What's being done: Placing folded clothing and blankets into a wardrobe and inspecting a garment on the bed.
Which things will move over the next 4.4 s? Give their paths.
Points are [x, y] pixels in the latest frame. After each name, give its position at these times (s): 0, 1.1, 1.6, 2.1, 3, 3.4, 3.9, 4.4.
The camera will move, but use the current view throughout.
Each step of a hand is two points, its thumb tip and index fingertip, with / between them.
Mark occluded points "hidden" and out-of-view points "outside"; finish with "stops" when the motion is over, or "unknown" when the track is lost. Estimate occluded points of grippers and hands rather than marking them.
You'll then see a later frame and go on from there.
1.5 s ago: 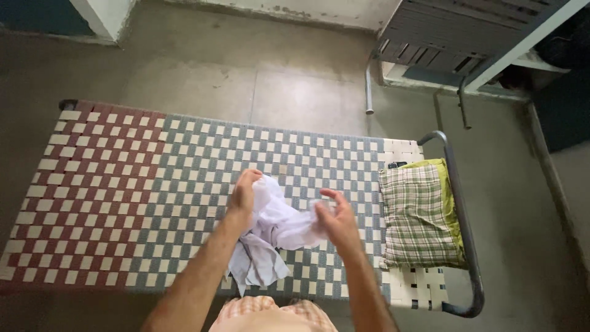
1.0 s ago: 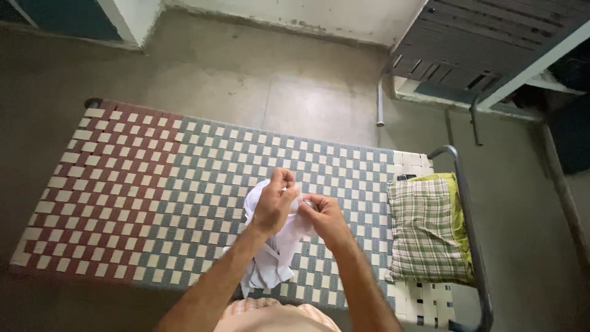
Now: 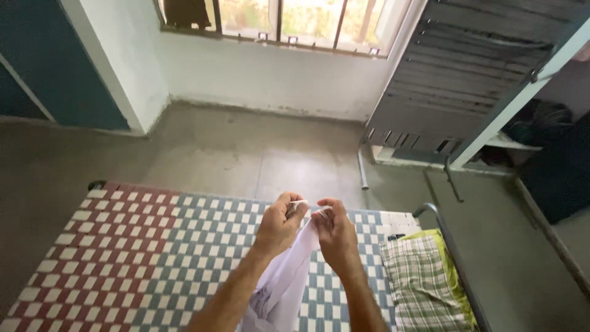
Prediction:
white garment with dark stripes: [288, 275] [302, 287] [308, 299] [304, 299] [309, 307] stops
left hand: [306, 205]/[303, 205] [308, 225]/[295, 222] [318, 249]/[319, 235] [319, 250]/[320, 245] [322, 257]/[320, 243] [318, 257]/[317, 232] [317, 259]/[310, 227] [334, 270]/[338, 256]
right hand: [315, 213]/[319, 203] [325, 229]/[327, 219] [329, 240]/[331, 237] [326, 255]/[327, 242] [328, 257]/[327, 249] [324, 263]/[322, 249] [327, 260]/[324, 250] [344, 262]/[335, 259]

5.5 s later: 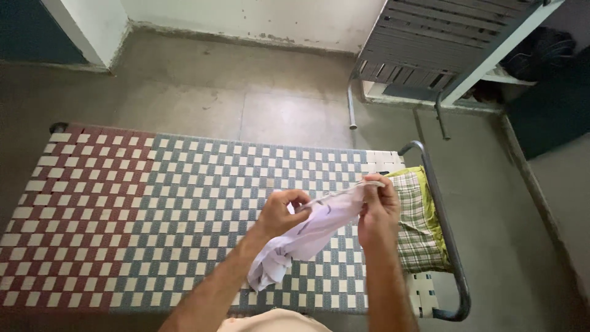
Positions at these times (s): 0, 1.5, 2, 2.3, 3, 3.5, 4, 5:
white garment with dark stripes: [306, 235] [330, 234] [313, 243] [313, 244] [325, 249] [325, 247] [321, 250] [325, 237]
left hand: [309, 210]/[312, 205] [323, 204]/[324, 199] [327, 220]/[327, 215] [335, 215]/[337, 210] [340, 214]/[339, 200] [331, 209]/[337, 205] [340, 225]/[343, 220] [325, 210]/[330, 204]
right hand: [368, 185]/[364, 180] [407, 172]/[404, 168] [352, 163]/[347, 161] [357, 168]/[352, 166] [372, 175]/[367, 171] [380, 178]/[375, 173] [378, 175]/[371, 171] [402, 181]/[397, 176]

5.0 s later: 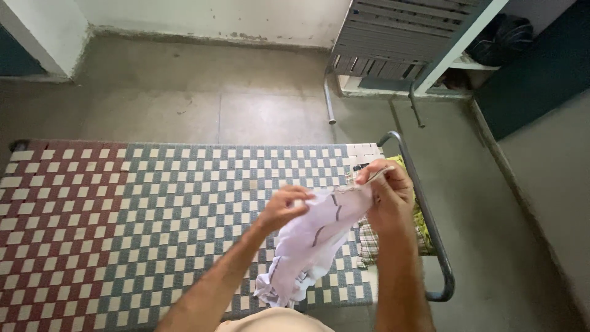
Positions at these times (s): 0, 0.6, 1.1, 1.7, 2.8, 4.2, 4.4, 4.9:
white garment with dark stripes: [309, 235] [290, 219] [282, 233] [291, 238] [290, 252] [289, 260] [290, 256] [292, 254]
left hand: [307, 208]/[312, 202] [274, 210]/[276, 202] [297, 211]/[302, 206] [319, 209]/[312, 204] [327, 219]/[321, 213] [335, 216]/[333, 205] [334, 214]/[332, 206] [321, 231]/[322, 222]
right hand: [377, 173]/[372, 169] [354, 134]/[352, 128] [331, 147]/[325, 144] [336, 163]/[330, 161] [353, 163]/[346, 160] [353, 164]/[347, 160] [350, 165]/[344, 162] [353, 156]/[346, 153]

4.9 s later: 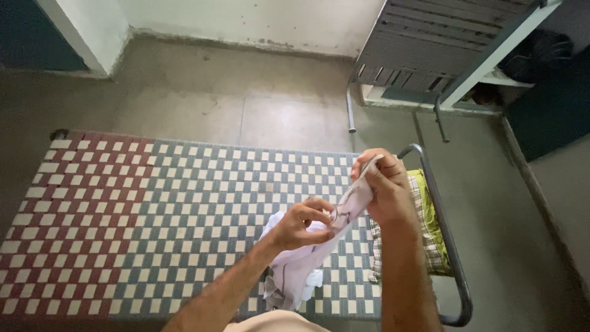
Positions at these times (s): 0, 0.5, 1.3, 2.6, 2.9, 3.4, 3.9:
white garment with dark stripes: [300, 258] [303, 246] [324, 228] [327, 230] [326, 228] [324, 229] [319, 235]
left hand: [331, 237]/[333, 229] [345, 186]/[339, 179] [320, 244]/[315, 236] [293, 217]/[291, 224] [292, 212]/[286, 222] [292, 213]/[283, 222] [295, 203]/[294, 200]
right hand: [369, 165]/[362, 161] [348, 159]/[340, 154] [375, 151]/[368, 147] [398, 141]/[393, 136] [398, 143]/[391, 139] [401, 143]/[396, 138] [388, 150]/[383, 153]

